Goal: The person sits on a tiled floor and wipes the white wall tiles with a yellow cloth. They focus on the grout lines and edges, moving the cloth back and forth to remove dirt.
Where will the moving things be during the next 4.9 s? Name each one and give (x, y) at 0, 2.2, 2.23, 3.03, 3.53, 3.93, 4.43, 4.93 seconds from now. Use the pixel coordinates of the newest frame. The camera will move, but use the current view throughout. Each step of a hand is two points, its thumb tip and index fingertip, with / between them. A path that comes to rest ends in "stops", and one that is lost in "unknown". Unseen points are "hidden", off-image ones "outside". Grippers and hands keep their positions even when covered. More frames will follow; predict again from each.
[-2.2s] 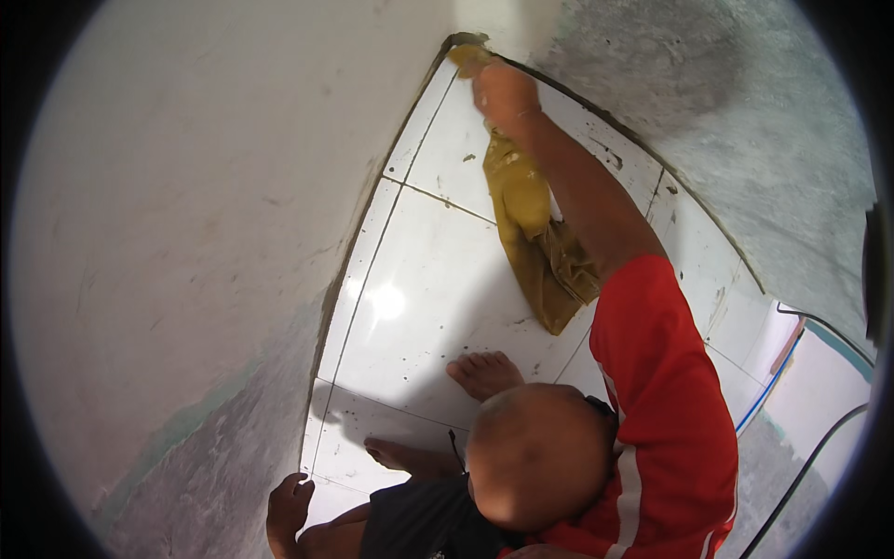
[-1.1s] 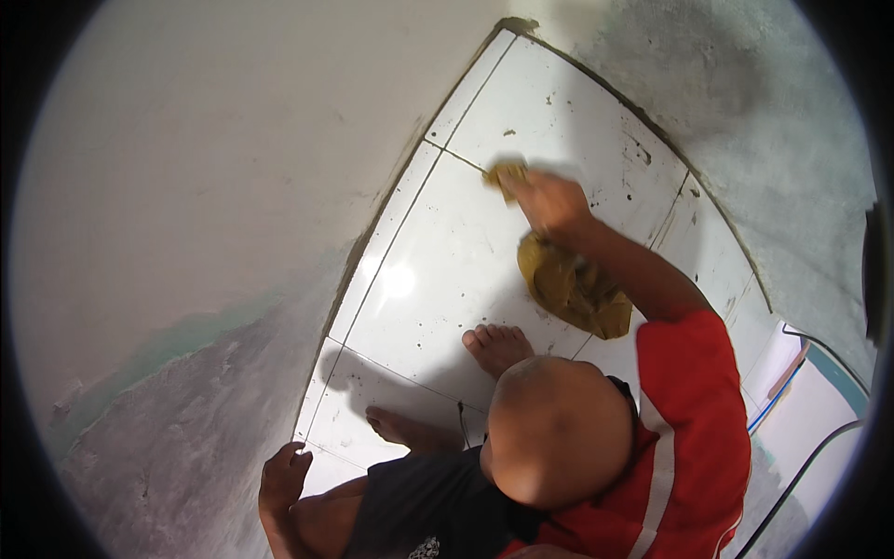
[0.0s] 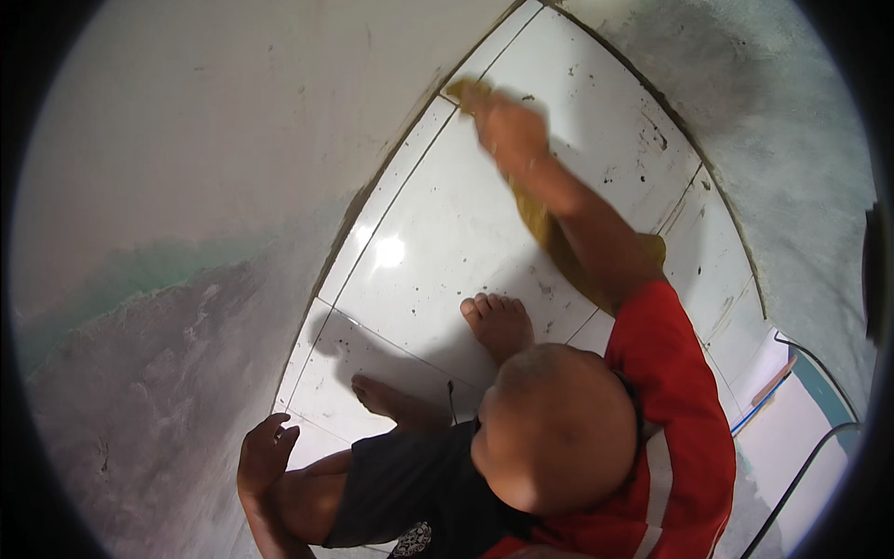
mustard yellow cloth: (556, 243) (633, 261) (622, 252) (686, 269) (653, 264) (617, 193) (630, 177) (622, 184)
left hand: (293, 433)/(285, 419) (284, 422)/(278, 407) (284, 419)/(279, 405) (284, 415)/(277, 402) (285, 420)/(278, 406) stops
right hand: (479, 126)/(474, 116) (530, 192)/(523, 180) (518, 181)/(508, 166) (616, 191)/(620, 167) (570, 206)/(568, 178) (529, 128)/(527, 99) (544, 126)/(534, 103) (575, 74)/(567, 54)

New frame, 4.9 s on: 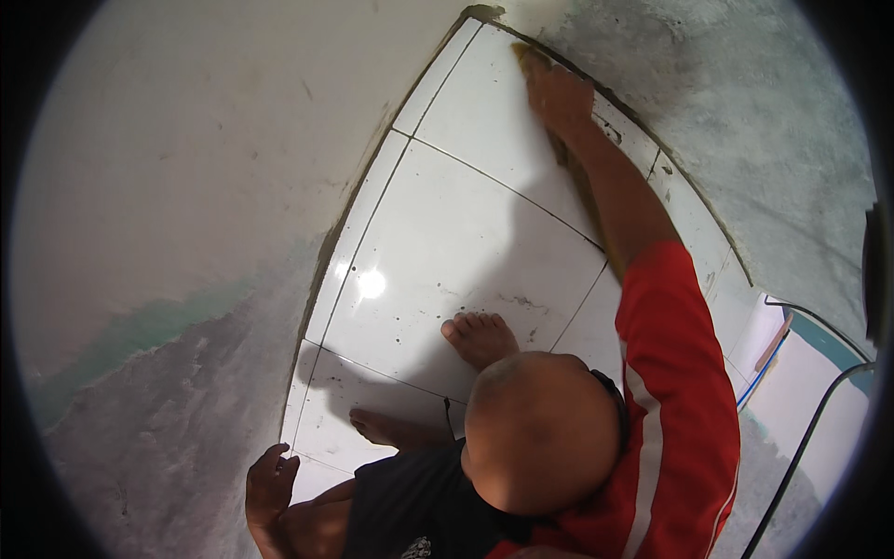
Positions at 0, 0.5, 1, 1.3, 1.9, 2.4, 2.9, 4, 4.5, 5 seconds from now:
mustard yellow cloth: (581, 184) (526, 129) (513, 116) (543, 150) (539, 148) (530, 135) (534, 144) (501, 142) (510, 151) (492, 147)
right hand: (520, 85)/(510, 67) (491, 55)/(497, 49) (473, 46)/(478, 47) (489, 56)/(493, 50) (488, 57)/(491, 52) (481, 52)/(485, 54) (490, 57)/(496, 49) (492, 27)/(490, 31) (470, 36)/(469, 26) (448, 42)/(460, 29)

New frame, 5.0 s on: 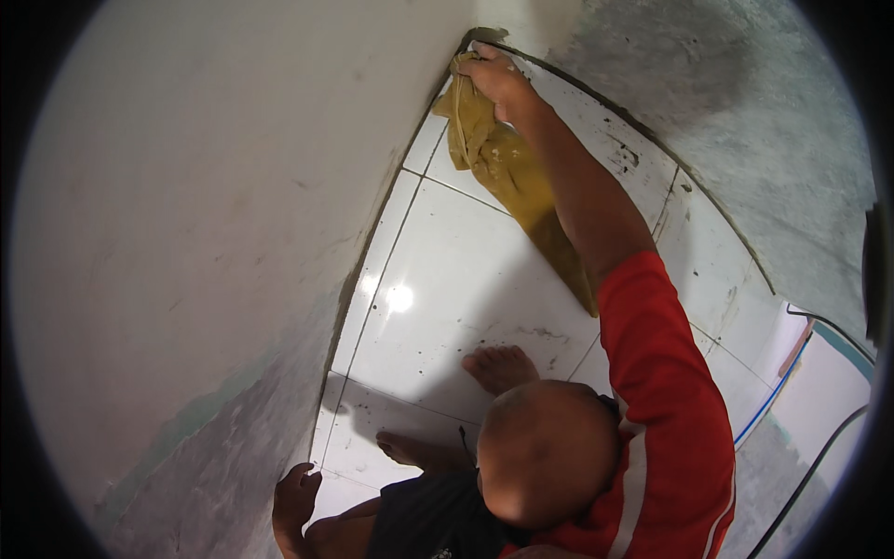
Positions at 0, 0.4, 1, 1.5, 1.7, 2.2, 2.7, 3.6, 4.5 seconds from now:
mustard yellow cloth: (513, 173) (515, 173) (522, 200) (527, 189) (520, 184) (559, 215) (662, 327) (644, 252) (621, 205)
right hand: (460, 66)/(472, 49) (458, 63)/(469, 47) (473, 99)/(464, 82) (487, 71)/(481, 60) (479, 75)/(473, 56) (546, 102)/(542, 79) (691, 232)/(697, 216) (634, 151)/(625, 125) (532, 103)/(526, 84)

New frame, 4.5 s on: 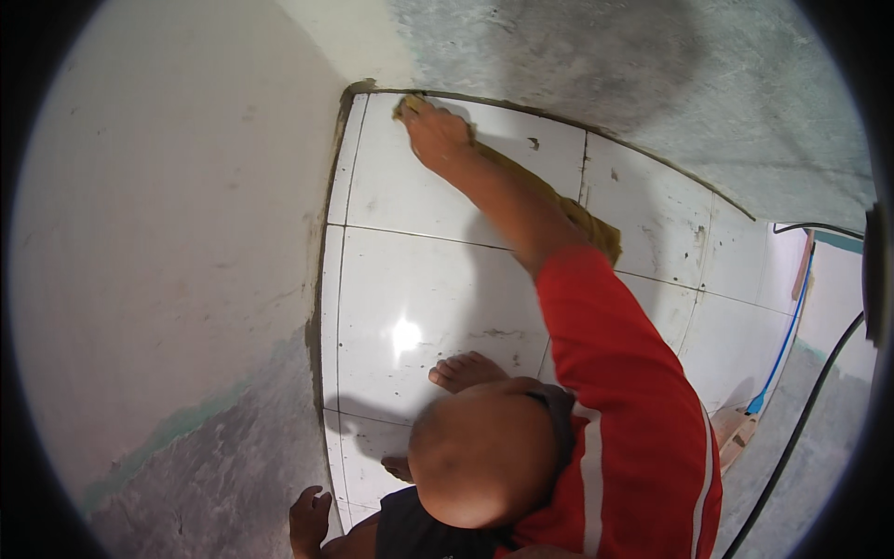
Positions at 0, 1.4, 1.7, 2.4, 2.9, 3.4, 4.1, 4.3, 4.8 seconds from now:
mustard yellow cloth: (538, 190) (576, 260) (601, 295) (626, 272) (630, 291) (631, 292) (629, 278) (565, 254) (527, 243)
left hand: (327, 496)/(319, 488) (363, 483)/(352, 466) (366, 449)/(356, 426) (422, 133)/(391, 118) (452, 99)/(418, 85) (490, 112)/(457, 92) (511, 129)/(489, 116) (545, 193)/(534, 185) (431, 168)/(446, 165)
right hand: (421, 130)/(412, 115) (542, 156)/(531, 137) (557, 204)/(544, 175) (612, 182)/(603, 158) (636, 208)/(637, 185) (637, 206)/(637, 183) (620, 201)/(618, 180) (557, 201)/(543, 178) (531, 199)/(524, 180)

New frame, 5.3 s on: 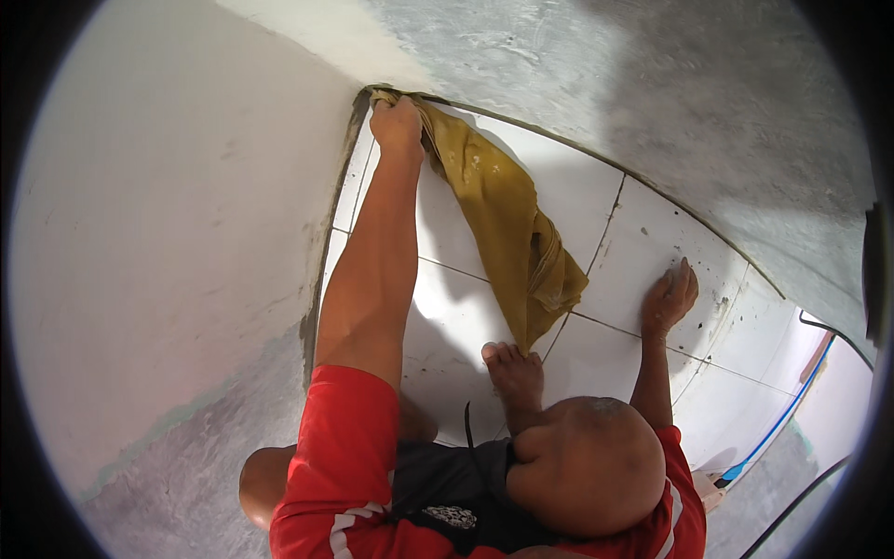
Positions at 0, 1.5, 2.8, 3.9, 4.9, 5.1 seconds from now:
mustard yellow cloth: (506, 224) (608, 281) (534, 257) (594, 316) (554, 307) (556, 309)
left hand: (406, 101)/(402, 97) (592, 177)/(592, 180) (456, 184)/(454, 174) (592, 239)/(589, 226) (473, 114)/(426, 96) (493, 119)/(449, 99)
right hand: (671, 278)/(686, 259) (664, 274)/(673, 253) (667, 275)/(677, 256) (667, 278)/(678, 260) (575, 294)/(583, 302) (578, 296)/(585, 300)

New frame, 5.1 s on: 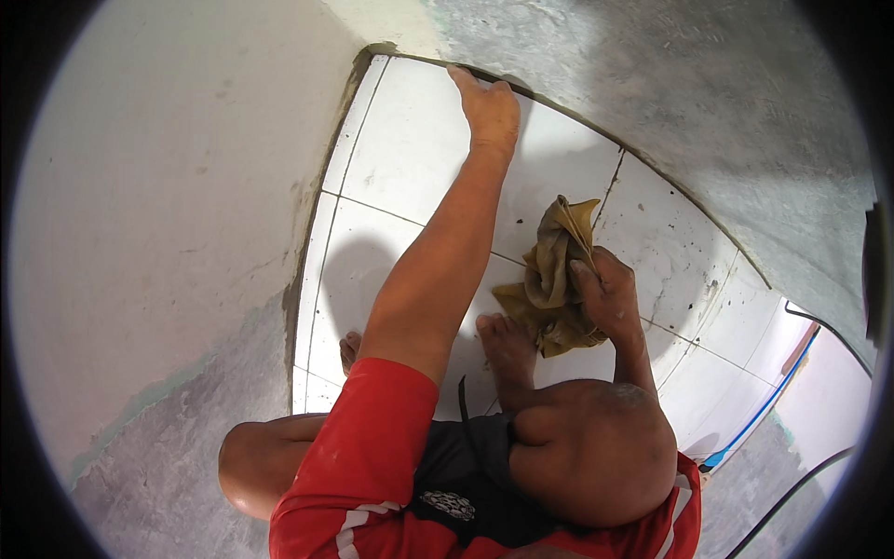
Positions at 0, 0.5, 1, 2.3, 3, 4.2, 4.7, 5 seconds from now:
mustard yellow cloth: (556, 278) (562, 278) (563, 280) (565, 280) (577, 283) stops
left hand: (497, 85)/(452, 63) (475, 80)/(437, 57) (493, 94)/(451, 69) (473, 78)/(436, 52) (539, 109)/(486, 83) (430, 62)/(387, 50) (436, 79)/(395, 62) (429, 65)/(416, 54)
right hand: (579, 265)/(586, 270) (590, 265)/(591, 266) (601, 262)/(598, 249) (604, 253)/(599, 247) (623, 254)/(617, 249) (624, 248)/(618, 244) (614, 244)/(607, 240) (613, 245)/(606, 241)

